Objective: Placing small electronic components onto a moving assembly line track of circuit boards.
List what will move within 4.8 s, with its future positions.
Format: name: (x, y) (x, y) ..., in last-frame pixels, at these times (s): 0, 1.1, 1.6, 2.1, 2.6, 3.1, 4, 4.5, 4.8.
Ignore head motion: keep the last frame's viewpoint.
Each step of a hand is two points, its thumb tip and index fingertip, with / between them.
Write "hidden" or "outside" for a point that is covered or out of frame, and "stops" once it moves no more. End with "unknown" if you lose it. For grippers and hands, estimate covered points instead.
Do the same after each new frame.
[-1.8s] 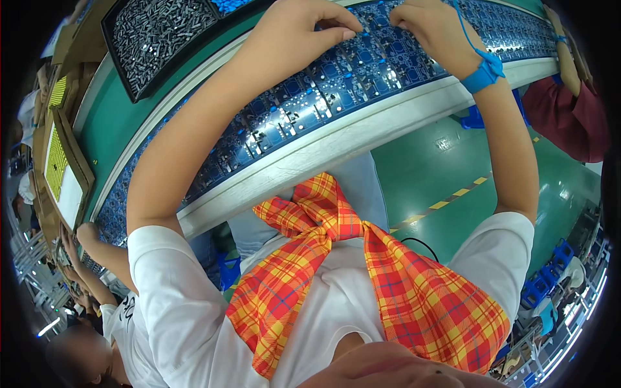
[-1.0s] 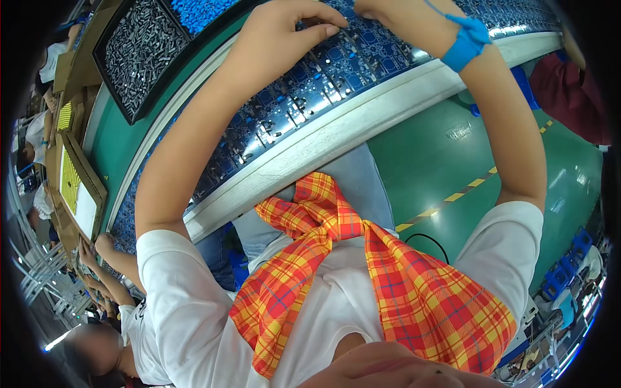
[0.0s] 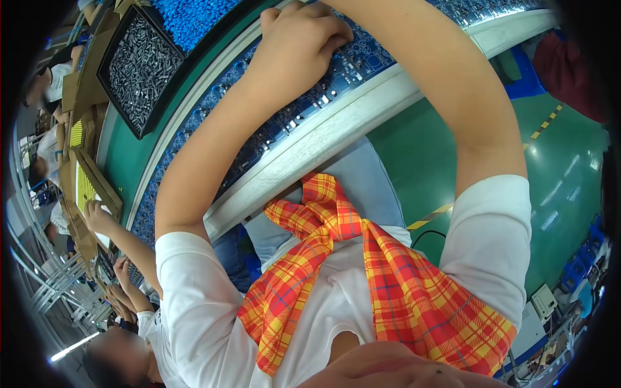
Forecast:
left hand: (340, 40)/(349, 34) (151, 54)/(147, 48) (146, 50)/(142, 49) (276, 43)/(280, 33) (334, 57)/(342, 45) (349, 72)/(360, 72) (354, 75)/(362, 71) (142, 68)/(135, 58) (153, 63)/(151, 54)
right hand: outside (394, 31)/(386, 26) (385, 28)/(378, 25) (383, 34)/(374, 31) outside (226, 1)/(234, 1) outside outside outside

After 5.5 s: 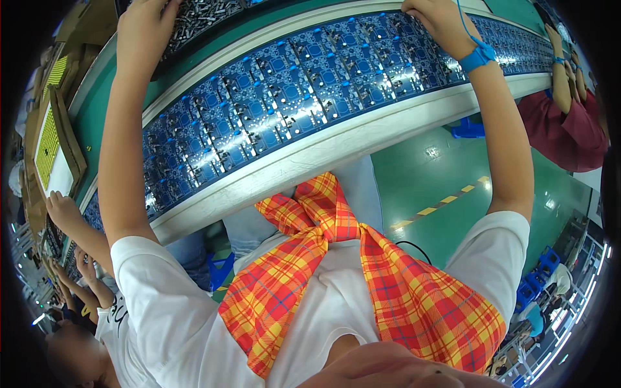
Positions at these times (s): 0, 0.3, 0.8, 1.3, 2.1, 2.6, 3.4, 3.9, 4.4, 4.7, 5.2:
left hand: outside (287, 3)/outside (375, 29)/(381, 25) (382, 22)/(398, 21) (372, 26)/(392, 24) (384, 26)/(399, 27) (384, 29)/(390, 30) (389, 27)/(392, 30) (389, 28)/(393, 32) (389, 27)/(393, 32) (406, 52)/(419, 44)
right hand: (413, 13)/(408, 9) (414, 17)/(411, 11) outside outside outside outside outside (463, 64)/(466, 60) (461, 62)/(463, 58) (463, 63)/(465, 59) (470, 67)/(473, 60)

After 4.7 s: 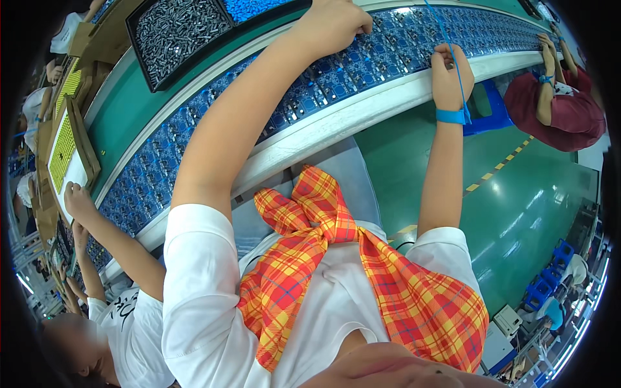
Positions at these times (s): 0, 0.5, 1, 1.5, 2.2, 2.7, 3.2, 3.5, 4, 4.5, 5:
left hand: (357, 30)/(362, 35) (375, 50)/(387, 41) (395, 123)/(385, 105) (387, 111)/(383, 98) (389, 105)/(381, 90) (393, 106)/(386, 92) (392, 108)/(385, 96) (397, 108)/(389, 96) (407, 97)/(398, 87) (409, 96)/(402, 83) (393, 106)/(389, 99)
right hand: (433, 52)/(435, 49) (444, 57)/(447, 51) (436, 46)/(437, 40) (442, 46)/(441, 40) (438, 43)/(437, 38) (441, 45)/(439, 40) (442, 45)/(441, 39) (444, 46)/(443, 40) (444, 46)/(441, 40) (438, 45)/(438, 38) (434, 48)/(435, 42)

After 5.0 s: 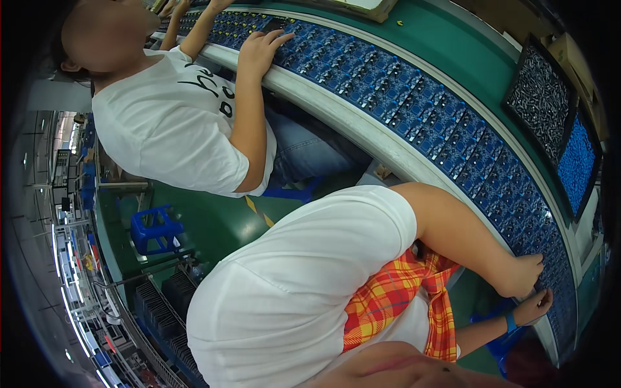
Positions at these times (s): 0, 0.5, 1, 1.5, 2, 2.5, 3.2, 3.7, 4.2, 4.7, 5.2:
left hand: (512, 288)/(514, 282) (515, 287)/(518, 280) (507, 274)/(506, 268) (510, 281)/(514, 274) (510, 280)/(516, 271) (510, 283)/(516, 274) (511, 283)/(516, 275) (510, 285)/(517, 276) (511, 282)/(518, 273) (511, 279)/(515, 272) (506, 280)/(510, 273)
right hand: (547, 291)/(550, 288) (548, 289)/(551, 286) (536, 277)/(540, 274) (542, 301)/(544, 301) (541, 301)/(543, 299) (540, 307)/(542, 307) (541, 309)/(543, 308) (540, 307)/(543, 306) (540, 306)/(543, 305) (542, 303)/(544, 302) (542, 301)/(545, 298)

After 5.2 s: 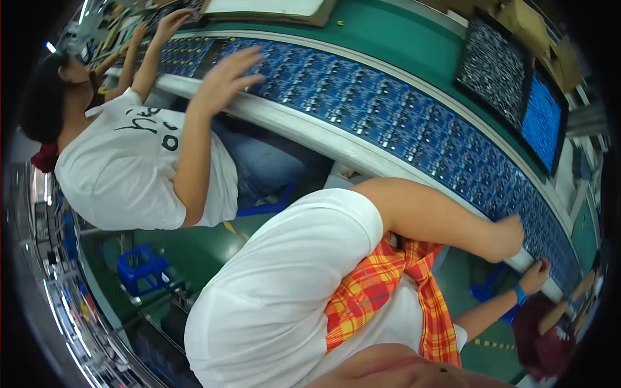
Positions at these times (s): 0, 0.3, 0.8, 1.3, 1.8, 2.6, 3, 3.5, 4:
blue circuit board panel: (524, 211) (524, 211) (524, 211) (525, 212) (520, 214) (511, 207) (509, 206) (503, 194) (503, 194)
left hand: (501, 252)/(503, 245) (499, 250)/(501, 244) (507, 254)/(508, 247) (510, 259)/(508, 255) (516, 268)/(517, 263) (503, 259)/(502, 258) (504, 256)/(502, 256) (508, 247)/(506, 244) (512, 246)/(521, 247)
right hand: (541, 262)/(543, 259) (542, 257)/(544, 254) (543, 259)/(544, 256) (543, 259)/(545, 256) (544, 263)/(545, 260) (548, 280)/(548, 279) (549, 270)/(548, 269) (549, 263)/(548, 262) (548, 262)/(550, 260)

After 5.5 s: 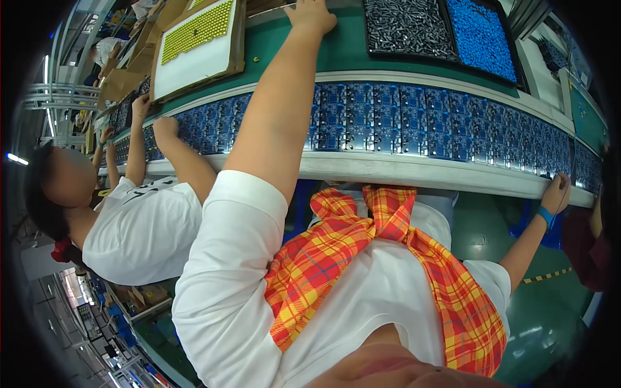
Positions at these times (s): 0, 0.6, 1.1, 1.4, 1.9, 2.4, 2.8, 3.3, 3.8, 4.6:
left hand: (327, 14)/outside (322, 12)/outside (324, 7)/outside (332, 2)/outside outside outside outside outside outside (302, 108)/(301, 99)
right hand: (559, 175)/(559, 173) (559, 170)/(559, 169) (557, 170)/(558, 168) (556, 178)/(557, 177) (553, 175)/(555, 173) (558, 170)/(558, 167) (557, 169)/(558, 167) (559, 175)/(559, 172) (563, 172)/(562, 166) (510, 158)/(510, 152)

